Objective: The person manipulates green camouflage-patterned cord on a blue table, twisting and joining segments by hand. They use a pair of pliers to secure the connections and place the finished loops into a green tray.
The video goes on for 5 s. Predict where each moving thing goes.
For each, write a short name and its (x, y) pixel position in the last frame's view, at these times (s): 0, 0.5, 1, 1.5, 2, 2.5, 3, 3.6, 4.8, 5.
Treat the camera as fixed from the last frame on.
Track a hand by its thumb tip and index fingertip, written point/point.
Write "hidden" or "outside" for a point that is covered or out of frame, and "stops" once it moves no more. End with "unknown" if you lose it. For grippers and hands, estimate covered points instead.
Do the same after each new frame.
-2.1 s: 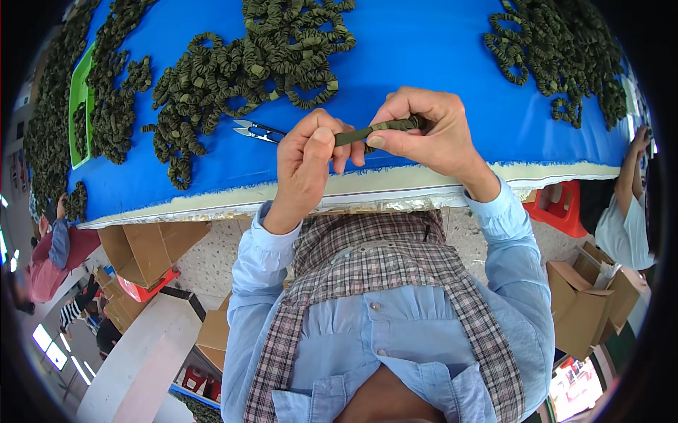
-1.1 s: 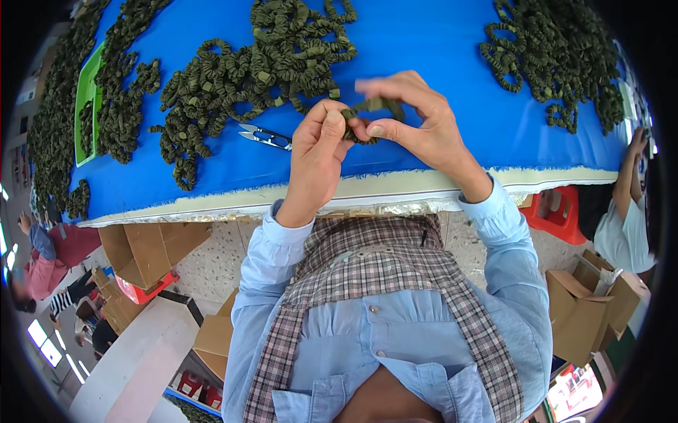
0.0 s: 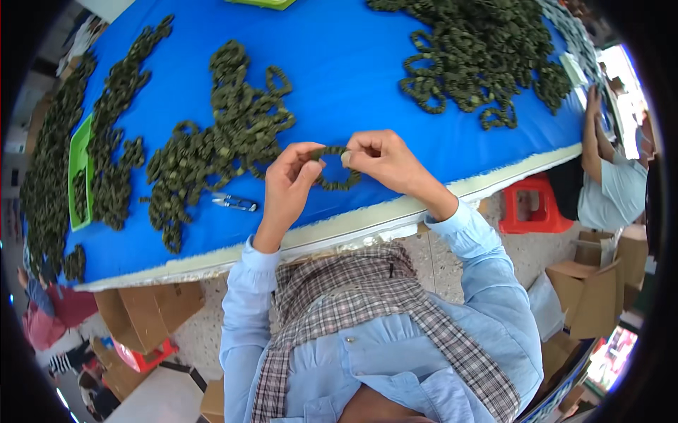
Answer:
dark green scrunchie: (335, 168) (433, 68) hidden hidden hidden hidden hidden hidden hidden hidden
dark green scrunchie: (279, 80) (279, 80) (285, 78) (311, 140) (308, 150) (309, 155) (295, 151) (292, 152) (236, 194) (212, 214)
left hand: (320, 160)/(320, 151) (330, 169)/(330, 158) (330, 166)/(333, 158) (300, 152)/(307, 138) (298, 160)/(302, 148) (295, 159)/(301, 149) (286, 160)/(290, 151) (288, 161)/(287, 152) (234, 197)/(233, 190) (216, 217)/(212, 213)
right hand: (348, 157)/(362, 169) (432, 70)/(446, 59) (289, 74)/(303, 73) (325, 132)/(329, 136) (326, 143)/(322, 144) (324, 152)/(329, 158) (325, 158)/(320, 142) (320, 175)/(311, 154) (271, 180)/(274, 177) (246, 202)/(233, 191)

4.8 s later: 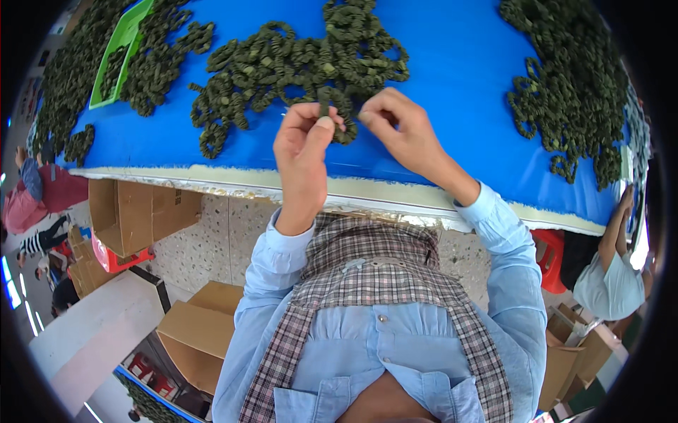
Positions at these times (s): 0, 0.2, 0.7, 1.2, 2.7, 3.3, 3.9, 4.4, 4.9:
dark green scrunchie: (337, 116) (302, 127) (339, 128) (377, 136) (376, 135) (386, 136) (377, 148) (378, 154) (376, 157)
black-handled thread snips: (304, 124) (304, 124) (395, 122) (407, 134) (407, 131) (422, 122) (424, 126) (412, 134) (409, 136)
left hand: (327, 120)/(329, 112) (297, 133)/(293, 126) (338, 133)/(332, 123) (374, 136)/(371, 128) (376, 134)/(371, 127) (380, 137)/(374, 131) (372, 127)/(380, 130) (374, 132)/(383, 137) (372, 136)/(381, 141)
right hand: (365, 120)/(368, 118) (320, 132)/(312, 115) (386, 130)/(385, 116) (392, 140)/(399, 115) (395, 136)/(399, 116) (396, 118)/(393, 113) (410, 128)/(408, 104) (400, 139)/(394, 121) (396, 140)/(392, 121)

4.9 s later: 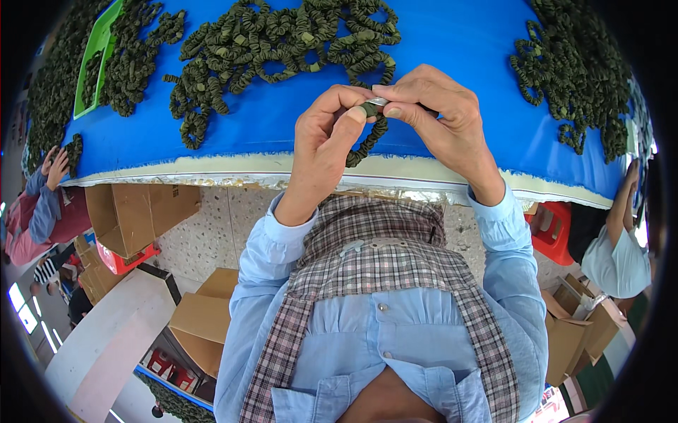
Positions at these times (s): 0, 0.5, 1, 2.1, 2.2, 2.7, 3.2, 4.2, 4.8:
dark green scrunchie: (367, 130) (311, 106) (309, 97) (387, 108) (392, 111) (402, 93) (398, 114) (398, 98) (402, 119)
black-handled thread snips: (403, 105) (360, 89) (320, 93) (322, 86) (322, 86) (298, 104) (286, 118) stops
left hand: (360, 107)/(371, 112) (287, 106)/(300, 96) (285, 96)/(292, 91) (324, 89)/(337, 95) (345, 92)/(360, 101) (327, 126)/(320, 105) (392, 113)/(388, 95) (373, 94)/(378, 89) (378, 98)/(388, 89)
right hand: (388, 110)/(381, 88) (353, 103)/(347, 79) (337, 128)/(327, 107) (436, 138)/(437, 123) (428, 136)/(430, 120) (415, 115)/(417, 91) (413, 114)/(413, 83) (426, 96)/(411, 99) (427, 93)/(411, 108)

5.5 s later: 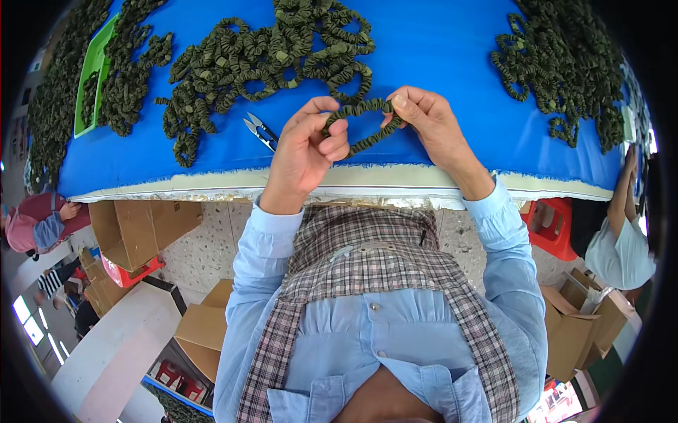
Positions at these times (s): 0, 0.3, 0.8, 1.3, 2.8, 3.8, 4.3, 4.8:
dark green scrunchie: (363, 126) (376, 114) (375, 114) (386, 127) (374, 124) (376, 111) (361, 107) (354, 150)
left hand: (324, 113)/(332, 102) (347, 107)/(361, 92) (352, 107)/(361, 90) (360, 119)/(370, 107) (346, 97)/(359, 102) (335, 103)/(346, 89) (332, 115)/(337, 83) (324, 133)/(328, 131)
right hand: (398, 97)/(387, 111) (403, 89)/(390, 103) (398, 91)/(381, 92) (402, 96)/(391, 104) (400, 106)/(401, 124) (414, 88)/(395, 98) (373, 139)/(379, 112) (377, 127)/(371, 120)

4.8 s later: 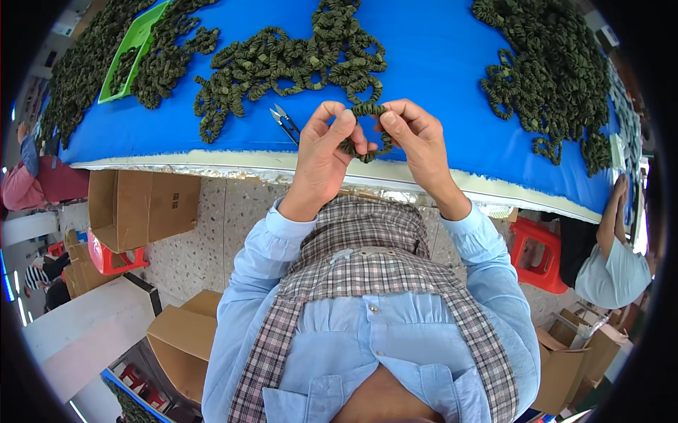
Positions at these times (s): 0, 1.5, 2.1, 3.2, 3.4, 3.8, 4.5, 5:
dark green scrunchie: (366, 132) (296, 164) (289, 176) (238, 197) (216, 166) hidden hidden hidden
left hand: (345, 112)/(346, 115) (260, 162)/(276, 167) (260, 181)/(277, 177) (214, 199)/(215, 195) (206, 209)/(207, 205) (209, 202)/(210, 198) (195, 195)/(194, 193) (222, 136)/(215, 126)
right hand: (385, 115)/(380, 114) (307, 131)/(308, 145) (297, 150)/(301, 165) (231, 191)/(236, 197) (212, 156)/(215, 162) (210, 160)/(218, 171) (323, 148)/(323, 147) (377, 159)/(372, 154)

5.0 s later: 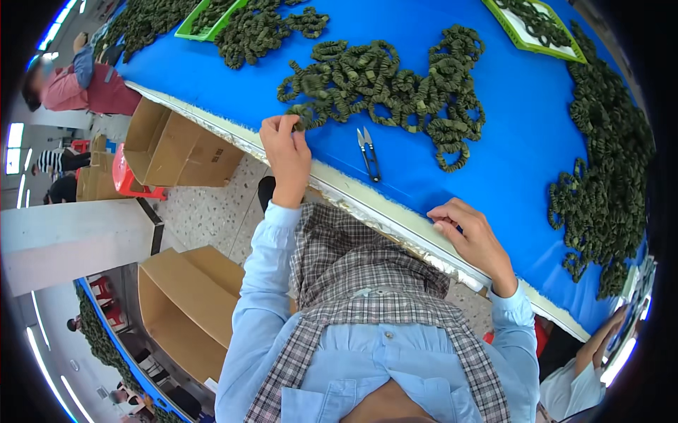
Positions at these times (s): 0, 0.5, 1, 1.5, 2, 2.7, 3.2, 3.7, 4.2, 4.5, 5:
dark green scrunchie: (301, 116) (485, 201) (502, 212) (489, 212) (468, 198) (461, 196) (463, 198) (464, 216) (465, 210) (470, 205) (472, 209)
left hand: (300, 132)/(298, 119) (458, 199)/(473, 188) (419, 175)/(425, 163) (470, 196)/(473, 193) (443, 182)/(446, 183) (446, 194)/(453, 182) (441, 188)/(446, 185) (467, 199)/(466, 198) (466, 186)/(465, 193) (448, 170)/(452, 179) (454, 184)/(452, 190)
right hand: (439, 224)/(436, 217) (486, 205)/(476, 198) (510, 218)/(496, 204) (511, 218)/(500, 195) (495, 204)/(484, 188) (479, 200)/(468, 186) (486, 202)/(477, 186) (477, 210)/(472, 199) (487, 205)/(476, 193) (499, 204)/(491, 190) (457, 205)/(459, 196)

